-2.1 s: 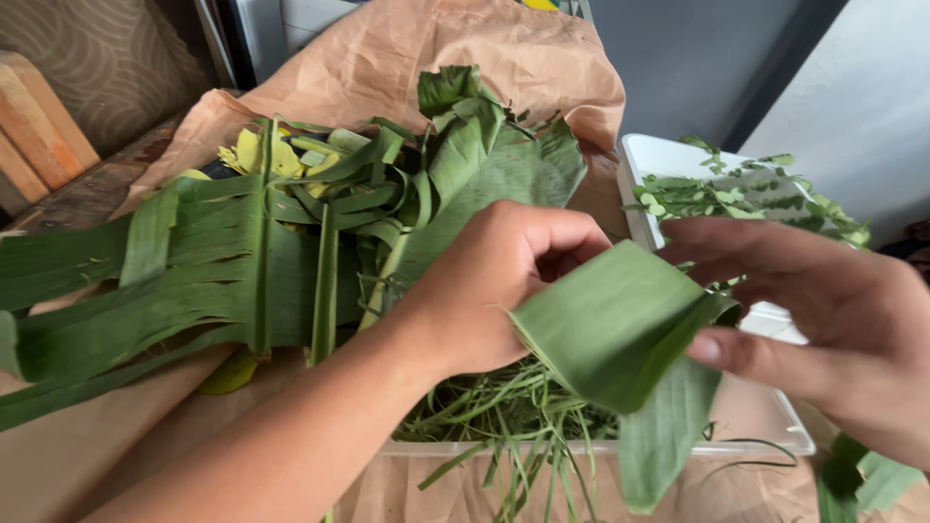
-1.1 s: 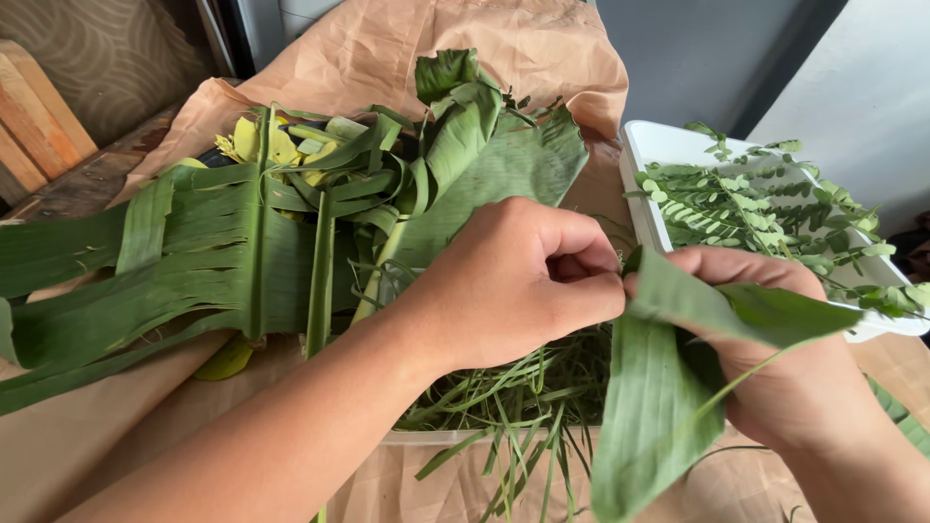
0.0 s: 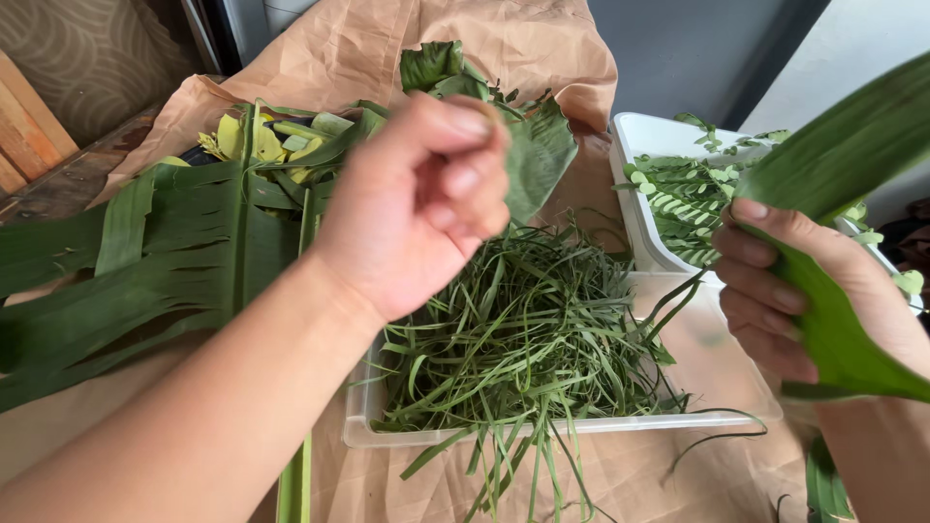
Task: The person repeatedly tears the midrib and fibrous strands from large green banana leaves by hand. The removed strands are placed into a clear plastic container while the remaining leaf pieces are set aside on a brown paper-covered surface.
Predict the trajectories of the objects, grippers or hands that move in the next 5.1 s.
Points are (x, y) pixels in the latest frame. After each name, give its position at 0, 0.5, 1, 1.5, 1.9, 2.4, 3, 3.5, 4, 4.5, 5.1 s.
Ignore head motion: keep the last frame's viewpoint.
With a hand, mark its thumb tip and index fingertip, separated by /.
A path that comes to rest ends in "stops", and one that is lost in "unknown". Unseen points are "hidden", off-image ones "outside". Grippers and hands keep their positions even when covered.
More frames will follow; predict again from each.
banana leaf piece: (821, 240) (709, 297) (735, 283) (694, 289) (672, 320) (668, 328) (665, 323) (653, 347) (662, 354) (692, 295) (761, 219)
thin banana leaf strip: hidden hidden hidden hidden hidden hidden hidden hidden hidden (600, 241) (450, 184)
left hand: (477, 124)/(481, 162) (548, 304)/(512, 314) (599, 274)/(592, 255) (599, 275)/(594, 259) (611, 289)/(606, 286) (614, 294)/(600, 291) (605, 294)/(593, 291) (600, 298)/(596, 286) (598, 295)/(596, 288) (549, 183)/(554, 201) (398, 107)/(402, 128)
right hand: (758, 198)/(759, 252) (687, 248)/(675, 261) (705, 231)/(682, 234) (688, 244)/(661, 255) (648, 287)/(629, 277) (652, 280)/(635, 265) (635, 285)/(627, 283) (643, 302)/(638, 272) (643, 299)/(635, 270) (703, 238)/(690, 230) (743, 199)/(720, 223)

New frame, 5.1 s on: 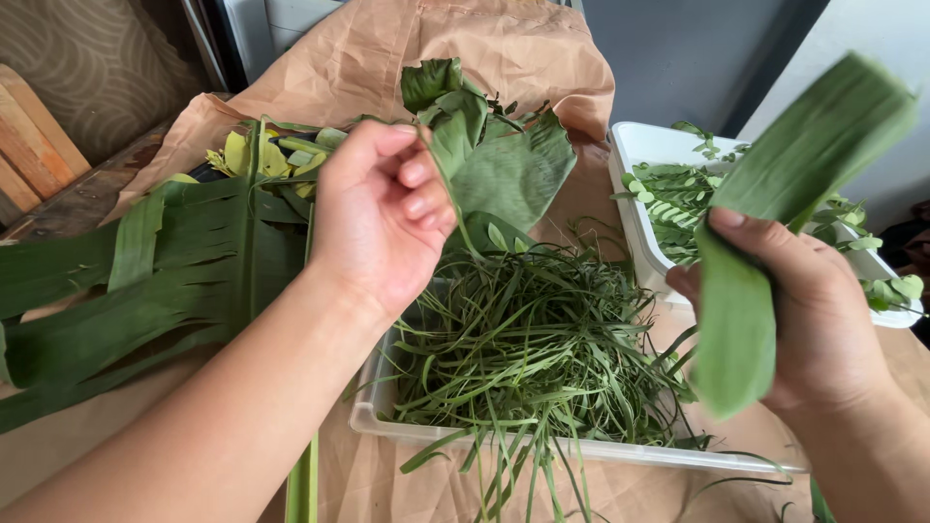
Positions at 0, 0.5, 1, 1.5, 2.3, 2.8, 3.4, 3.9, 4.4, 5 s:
banana leaf piece: (756, 232) (717, 273) (719, 277) (677, 290) (666, 299) (644, 331) (660, 341) (681, 315) (751, 256) (660, 292)
thin banana leaf strip: hidden hidden hidden hidden hidden hidden hidden (562, 217) (413, 200) hidden
left hand: (404, 132)/(407, 152) (549, 282)/(519, 296) (565, 319)/(558, 311) (576, 273)/(561, 282) (609, 295)/(600, 286) (608, 302)/(598, 290) (609, 311)/(592, 303) (530, 182)/(533, 202) (388, 129)/(398, 149) (584, 248)/(570, 226)
right hand: (738, 213)/(717, 236) (718, 227)/(680, 242) (719, 236)/(678, 242) (678, 261)/(650, 258) (656, 282)/(635, 270) (644, 292)/(635, 279) (639, 293)/(628, 287) (680, 269)/(667, 255) (729, 237)/(698, 253) (662, 256)/(630, 266)

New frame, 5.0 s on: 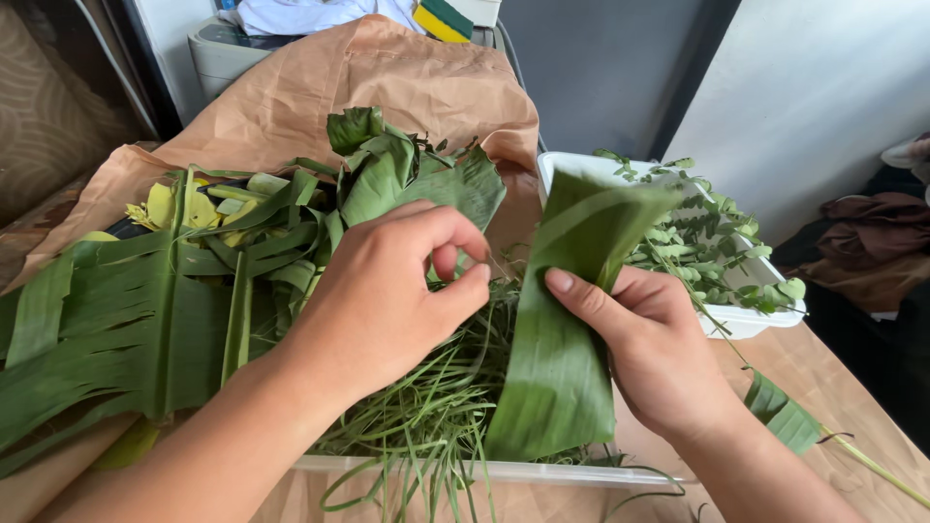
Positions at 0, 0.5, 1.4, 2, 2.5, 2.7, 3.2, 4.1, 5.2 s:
banana leaf piece: (567, 312) (550, 341) (551, 356) (554, 354) (564, 351) (577, 343) (646, 244) (595, 290) (559, 345)
left hand: (488, 278)/(475, 258) (521, 306)/(504, 292) (511, 315)/(506, 300) (506, 327)/(501, 300) (508, 314)/(508, 301) (471, 266)/(478, 259) (292, 192)/(304, 198) (477, 278)/(476, 264) (513, 308)/(511, 300)
right hand: (565, 278)/(541, 289) (549, 292)/(528, 304) (544, 312)/(532, 303) (553, 317)/(538, 314) (558, 314)/(535, 302) (577, 274)/(559, 271) (629, 234)/(610, 241) (584, 260)/(561, 265) (549, 301)/(545, 306)

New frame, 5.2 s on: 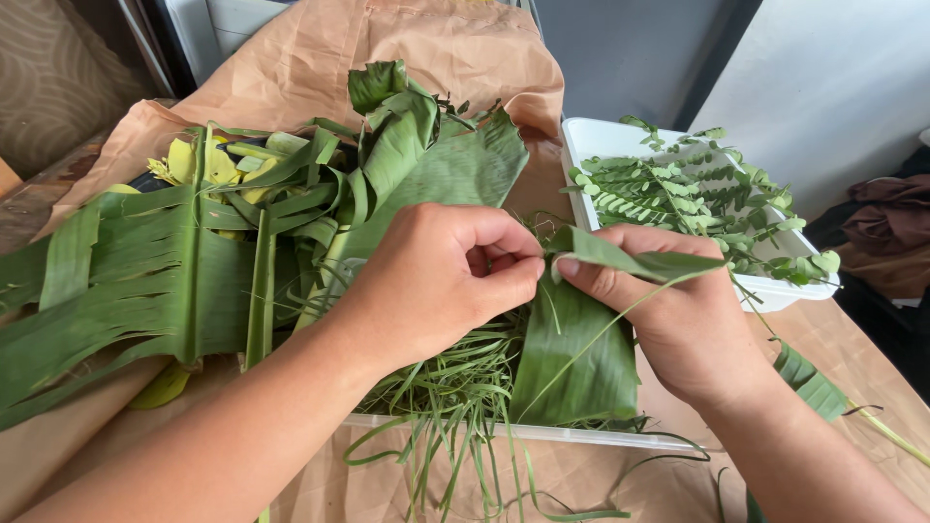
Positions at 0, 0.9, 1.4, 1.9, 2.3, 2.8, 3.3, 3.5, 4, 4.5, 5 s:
banana leaf piece: (581, 312) (589, 314) (621, 244) (664, 234) (650, 244) (627, 250) (587, 286) (618, 303) (578, 250) (600, 286) (603, 282)
thin banana leaf strip: hidden hidden (477, 190) (390, 199) hidden hidden hidden hidden hidden hidden hidden
left hand: (537, 272)/(533, 265) (533, 269)/(531, 264) (393, 138)/(393, 154) (361, 131)/(371, 143) (492, 228)/(482, 237) (547, 260)/(535, 250) (557, 281)/(534, 286) (559, 277)/(540, 282) (544, 253)/(529, 263) (554, 277)/(538, 286) (545, 283)/(544, 288)
right hand: (573, 267)/(568, 273) (573, 269)/(565, 276) (661, 211)/(635, 206) (663, 212)/(636, 222) (647, 213)/(623, 225) (617, 235)/(593, 229) (613, 244)/(579, 226) (607, 241)/(585, 245) (637, 237)/(587, 262) (599, 275)/(579, 276) (586, 291)/(576, 280)

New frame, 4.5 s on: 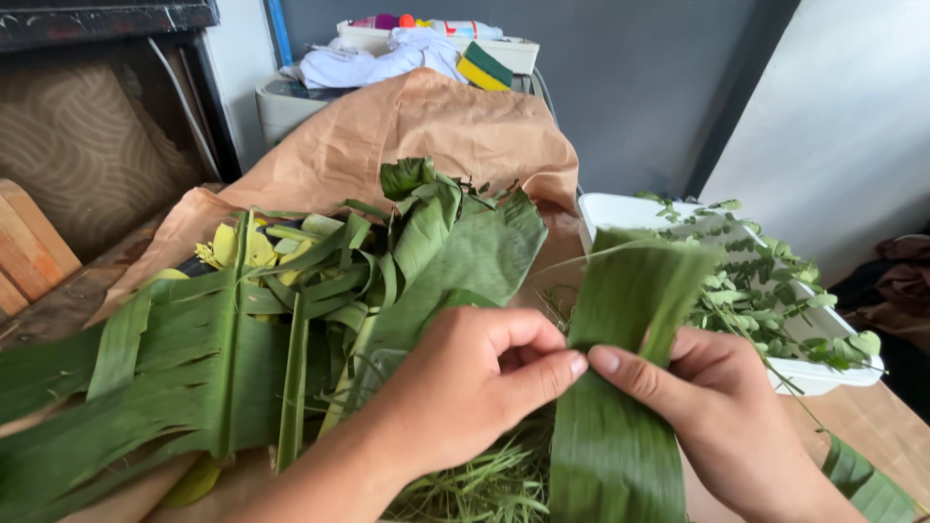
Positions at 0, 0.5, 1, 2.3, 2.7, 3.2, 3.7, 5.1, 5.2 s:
banana leaf piece: (622, 370) (625, 366) (623, 401) (774, 377) (695, 366) (653, 366) (625, 393) (615, 412) (619, 392)
left hand: (576, 366)/(562, 372) (568, 371)/(567, 374) (566, 383)/(563, 376) (386, 235)/(391, 252) (524, 343)/(505, 356) (569, 343)/(557, 340) (576, 378)/(570, 366) (541, 324)/(543, 321) (519, 297)/(526, 296)
right hand: (620, 358)/(601, 357) (608, 372)/(598, 360) (607, 381)/(596, 356) (743, 302)/(719, 313) (684, 303)/(658, 321) (633, 343)/(620, 340) (617, 355)/(602, 339) (634, 356)/(612, 345) (646, 352)/(624, 341)

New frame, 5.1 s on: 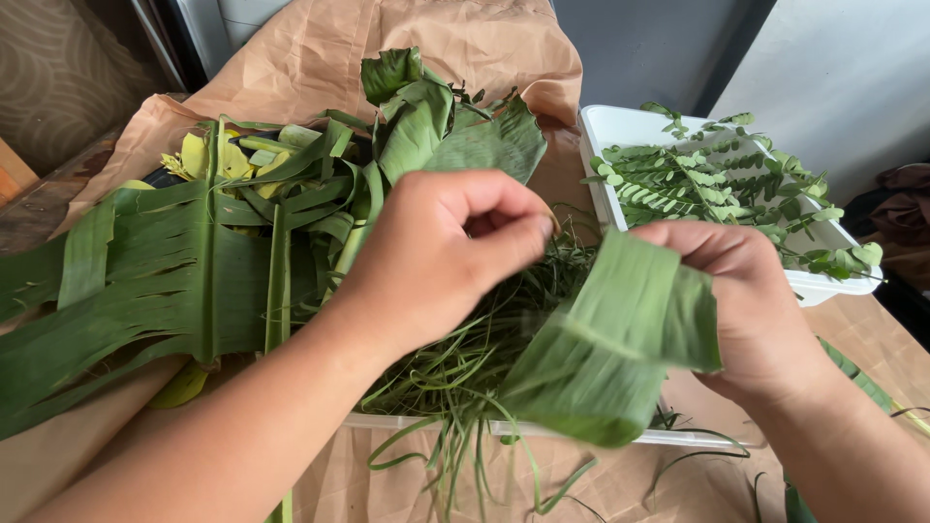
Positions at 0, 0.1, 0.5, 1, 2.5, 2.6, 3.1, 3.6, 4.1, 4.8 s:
banana leaf piece: (618, 327) (624, 305) (730, 231) (754, 254) (618, 335) (618, 342) (612, 341) (602, 348) (631, 297) (739, 218)
thin banana leaf strip: hidden (543, 226) (463, 164) (423, 169) hidden hidden hidden hidden hidden hidden
thin banana leaf strip: hidden hidden hidden hidden hidden hidden hidden hidden (543, 220) (423, 197)
left hand: (542, 232)/(544, 231) (519, 201)/(526, 202) (378, 122)/(381, 134) (370, 126)/(374, 151) (585, 281)/(577, 267) (583, 275)/(580, 264) (581, 288)/(572, 271) (579, 287)/(570, 277) (518, 206)/(524, 206) (403, 136)/(412, 159)
right hand: (640, 271)/(616, 262) (654, 265)/(631, 255) (742, 206)/(711, 231) (751, 184)/(721, 227) (626, 265)/(605, 257) (628, 270)/(606, 261) (622, 276)/(602, 266) (616, 283)/(595, 272) (667, 240)/(637, 237) (728, 188)/(720, 240)

